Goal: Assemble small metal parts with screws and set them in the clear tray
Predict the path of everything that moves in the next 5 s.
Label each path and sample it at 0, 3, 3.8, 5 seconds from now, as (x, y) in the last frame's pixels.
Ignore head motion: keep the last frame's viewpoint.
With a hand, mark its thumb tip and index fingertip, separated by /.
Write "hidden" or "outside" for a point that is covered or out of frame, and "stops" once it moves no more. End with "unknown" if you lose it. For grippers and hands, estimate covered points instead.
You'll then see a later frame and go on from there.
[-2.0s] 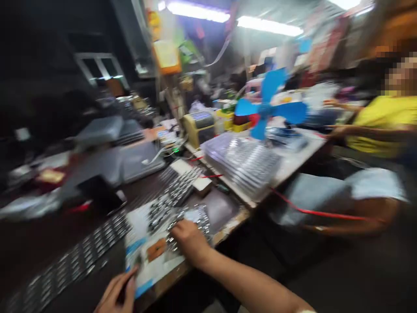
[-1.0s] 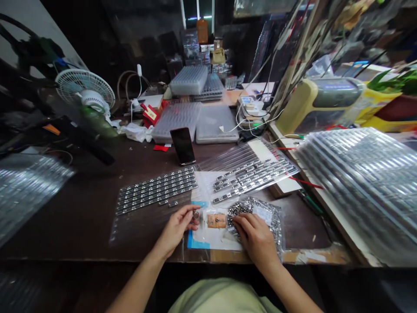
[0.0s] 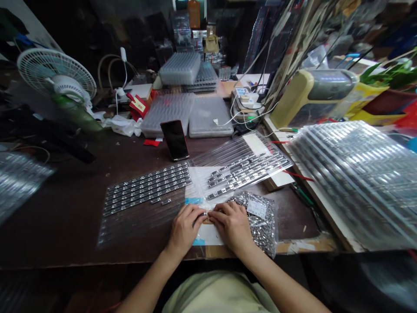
small silver metal part: (205, 215) hidden (218, 213) hidden
right hand: (212, 215)/(210, 212) (213, 220)/(216, 217) (233, 211)/(232, 212) (209, 215)/(209, 216)

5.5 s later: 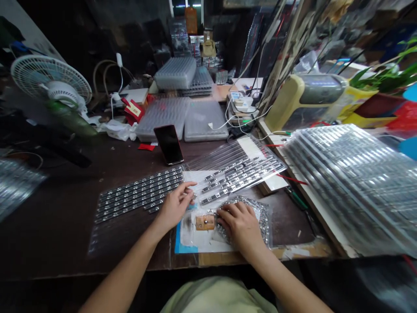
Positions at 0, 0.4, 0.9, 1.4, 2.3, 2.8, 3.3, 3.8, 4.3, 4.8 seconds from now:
small silver metal part: (191, 196) (193, 218) (203, 221) (206, 221) (195, 215) (213, 218) (213, 219) (158, 205) hidden hidden
small silver metal part: hidden hidden hidden hidden hidden hidden hidden hidden (206, 175) (189, 213)
left hand: (193, 192)/(197, 188) (193, 219)/(195, 214) (202, 221)/(206, 217) (204, 222)/(209, 219) (195, 215)/(198, 212) (212, 222)/(216, 218) (213, 223)/(217, 222) (164, 198)/(166, 197) (210, 174)/(209, 175) (191, 214)/(194, 208)
right hand: (219, 215)/(219, 211) (211, 210)/(215, 213) (226, 216)/(222, 213) (222, 216)/(220, 218) (209, 209)/(211, 212) (223, 211)/(219, 211) (223, 212)/(219, 211) (204, 221)/(202, 222) (222, 216)/(219, 211) (213, 213)/(216, 215)

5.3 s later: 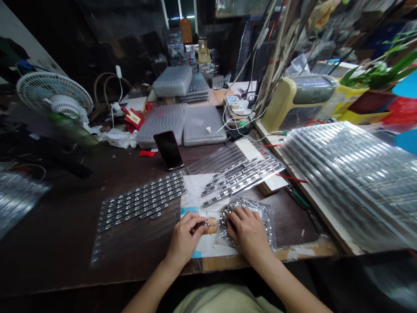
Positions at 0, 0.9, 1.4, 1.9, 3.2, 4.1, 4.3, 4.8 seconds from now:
small silver metal part: (205, 223) hidden hidden hidden (216, 225) hidden hidden hidden
right hand: (229, 219)/(228, 222) (229, 212)/(229, 211) unknown

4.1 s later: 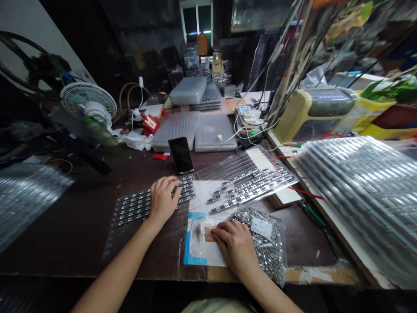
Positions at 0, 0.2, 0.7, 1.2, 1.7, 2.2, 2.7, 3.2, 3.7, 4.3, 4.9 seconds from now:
left hand: (180, 188)/(182, 183) (187, 174)/(189, 165) (185, 177)/(186, 169) (186, 181)/(188, 174) (183, 176)/(185, 172) (212, 199)/(210, 196) (194, 195)/(197, 193) (191, 192)/(193, 191) (191, 190)/(191, 188) (180, 182)/(182, 184) (191, 180)/(193, 174)
right hand: (215, 233)/(211, 232) (216, 233)/(212, 232) (217, 233)/(212, 230) (215, 233)/(210, 228) (215, 232)/(211, 229) (231, 229)/(227, 225) (230, 227)/(229, 230) stops

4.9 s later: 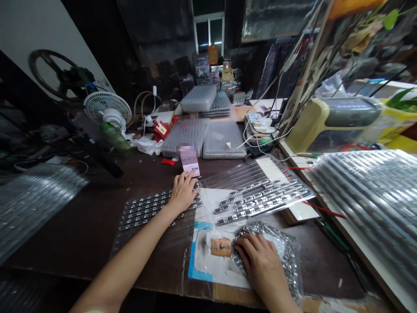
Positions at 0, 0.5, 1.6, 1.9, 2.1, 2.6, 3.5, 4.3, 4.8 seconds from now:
left hand: (198, 188)/(200, 182) (212, 204)/(213, 203) (199, 199)/(204, 197) (202, 192)/(206, 189) (197, 184)/(200, 183) (190, 171)/(192, 169) (194, 185)/(196, 184) (204, 203)/(207, 202) unknown

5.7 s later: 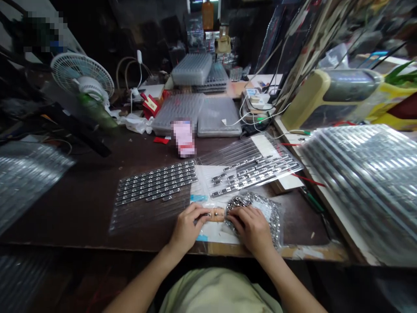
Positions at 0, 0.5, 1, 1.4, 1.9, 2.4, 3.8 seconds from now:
small silver metal part: (209, 214) (216, 215) (210, 208) (209, 208) (224, 214) (224, 215) hidden
left hand: (207, 215)/(211, 213) (216, 215)/(220, 213) (208, 207)/(211, 205) (209, 208)/(212, 206) (224, 215)/(227, 212) (221, 213)/(225, 211) (206, 195)/(210, 192)
right hand: (231, 215)/(231, 217) (233, 214)/(230, 214) (216, 213)/(213, 212) (233, 213)/(233, 210) (240, 213)/(239, 214) (241, 213)/(235, 210) (237, 213)/(235, 214)

